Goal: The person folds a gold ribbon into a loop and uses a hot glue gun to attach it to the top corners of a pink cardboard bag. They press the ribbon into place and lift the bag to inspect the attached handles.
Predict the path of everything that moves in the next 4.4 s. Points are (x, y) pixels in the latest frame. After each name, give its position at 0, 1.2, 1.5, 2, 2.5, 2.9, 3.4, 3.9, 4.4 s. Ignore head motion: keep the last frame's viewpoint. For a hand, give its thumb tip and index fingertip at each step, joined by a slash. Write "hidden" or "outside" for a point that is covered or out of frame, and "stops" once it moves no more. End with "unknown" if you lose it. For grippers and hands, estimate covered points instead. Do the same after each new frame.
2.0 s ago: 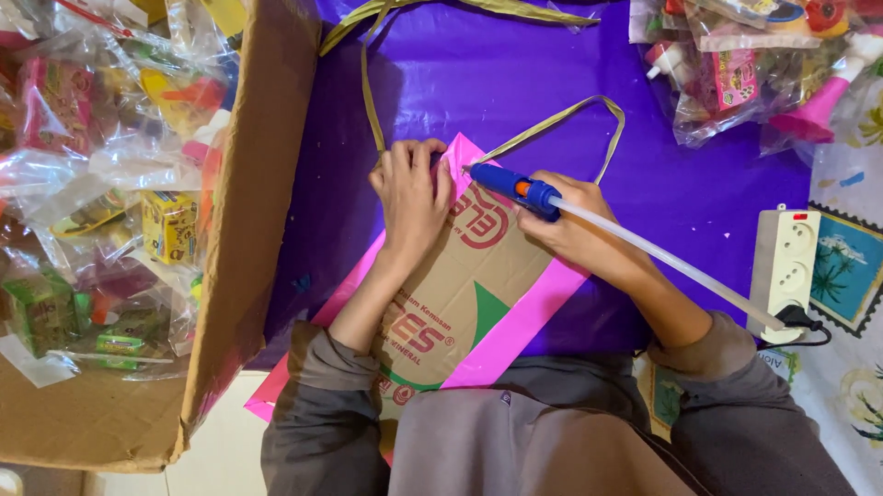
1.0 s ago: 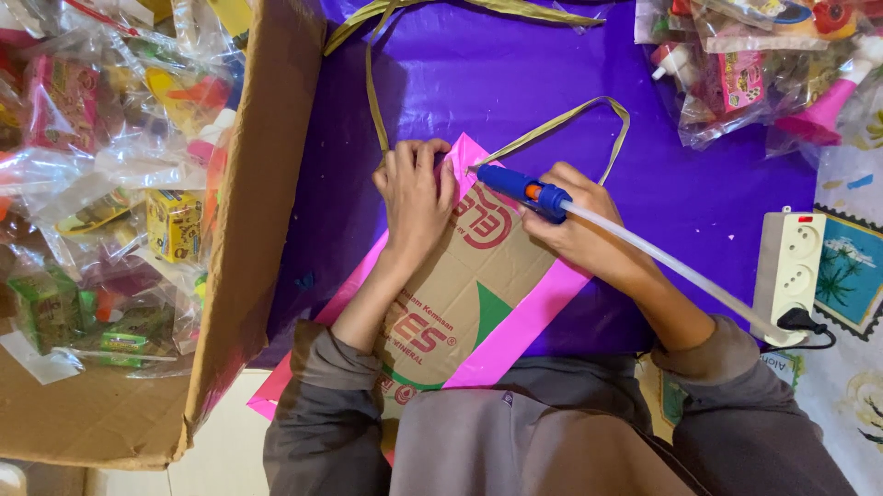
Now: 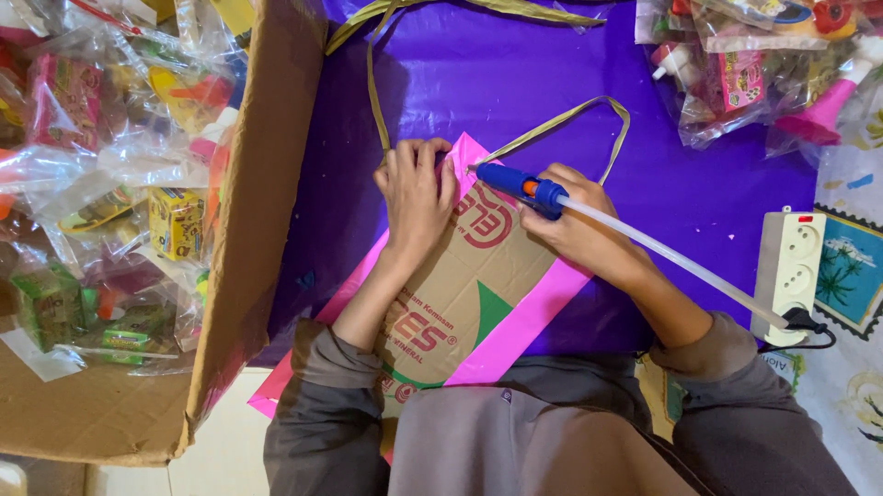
blue hot glue gun: (526, 190) (531, 191) (531, 191) (531, 190) (531, 191) (531, 192) (528, 191) (508, 171) (492, 151)
right hand: (519, 209)/(537, 204) (524, 210)/(540, 205) (523, 209)/(539, 204) (522, 208)/(540, 205) (523, 210)/(540, 203) (524, 211)/(541, 205) (525, 214)/(538, 203) (493, 204)/(534, 211) (494, 182)/(547, 182)

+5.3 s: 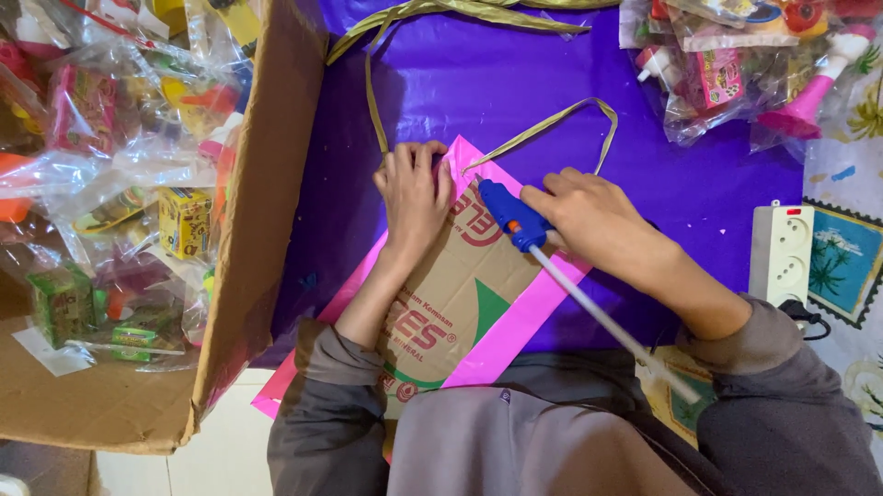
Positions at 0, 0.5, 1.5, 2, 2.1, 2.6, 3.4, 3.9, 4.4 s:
blue hot glue gun: (515, 218) (526, 214) (535, 197) (531, 253) (536, 250) (577, 255) (660, 235) (655, 229) (659, 224)
left hand: (447, 165)/(443, 153) (446, 165)/(443, 153) (446, 166)/(442, 153) (446, 166)/(443, 152) (446, 165)/(443, 153) (439, 155)/(441, 148) (461, 168)/(458, 167) (475, 194)/(460, 195) (464, 203)/(449, 213)
right hand: (553, 235)/(528, 195) (552, 244)/(529, 204) (537, 232)/(538, 221) (568, 278)/(544, 240) (573, 276)/(552, 237) (606, 270)/(595, 241) (678, 266)/(685, 224) (688, 263)/(685, 215) (515, 230)/(501, 194)

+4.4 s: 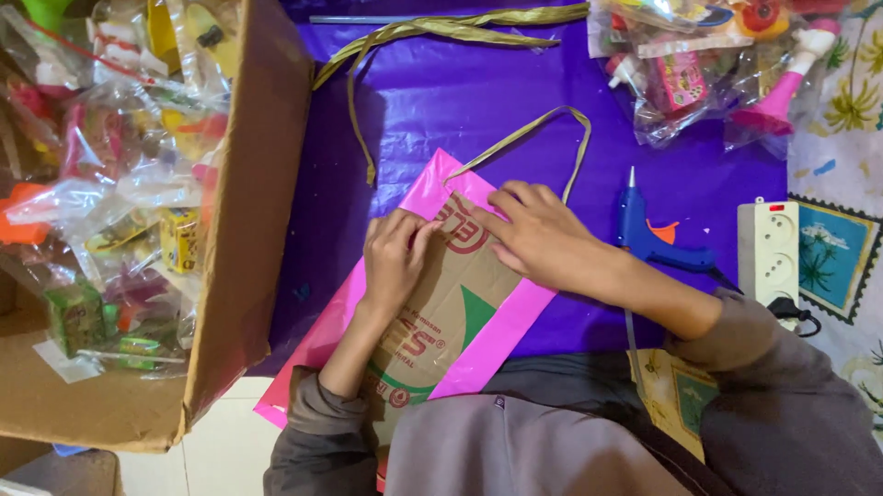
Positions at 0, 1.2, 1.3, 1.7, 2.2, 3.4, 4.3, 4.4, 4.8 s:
left hand: (442, 225)/(428, 235) (440, 221)/(435, 218) (440, 221)/(435, 219) (435, 219)/(432, 219) (432, 234)/(429, 238) (415, 267)/(414, 247) (439, 276)/(443, 272) (424, 280)/(428, 275) (431, 277)/(437, 270)
right hand: (493, 248)/(477, 214) (453, 209)/(454, 207) (451, 206)/(454, 206) (456, 250)/(452, 243) (440, 249)/(445, 247) (422, 268)/(422, 272) (443, 277)/(430, 289) (440, 259)/(427, 268) (431, 292)/(397, 258)

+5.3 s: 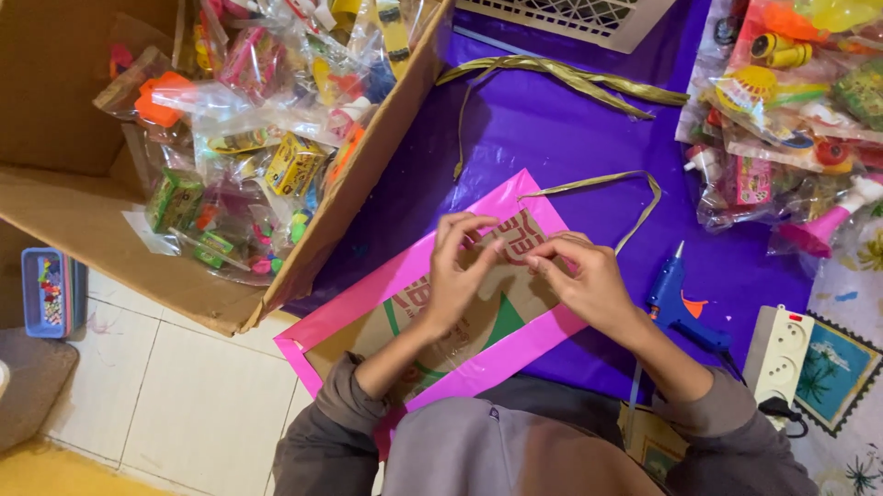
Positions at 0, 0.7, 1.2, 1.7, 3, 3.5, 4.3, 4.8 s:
pink-edged cardboard bag: (459, 299) (461, 288) (464, 294) (466, 316) (465, 342) (475, 350) (491, 380) (506, 396)
gold ribbon loop: (642, 174) (643, 169) (656, 163) (707, 167) (726, 204) (740, 231) (772, 303) (775, 325)
left hand: (504, 242)/(498, 221) (493, 224)/(470, 203) (487, 232)/(473, 203) (471, 267)/(457, 226) (476, 306)/(456, 267) (505, 326)/(488, 286) (530, 346)/(522, 311) (553, 359)/(554, 323)
right hand: (535, 261)/(530, 262) (623, 262)/(619, 256) (652, 282)/(653, 270) (632, 352)/(603, 343) (604, 395)/(611, 364) (632, 380)/(631, 347) (709, 386)/(778, 378) (591, 336)/(619, 342)

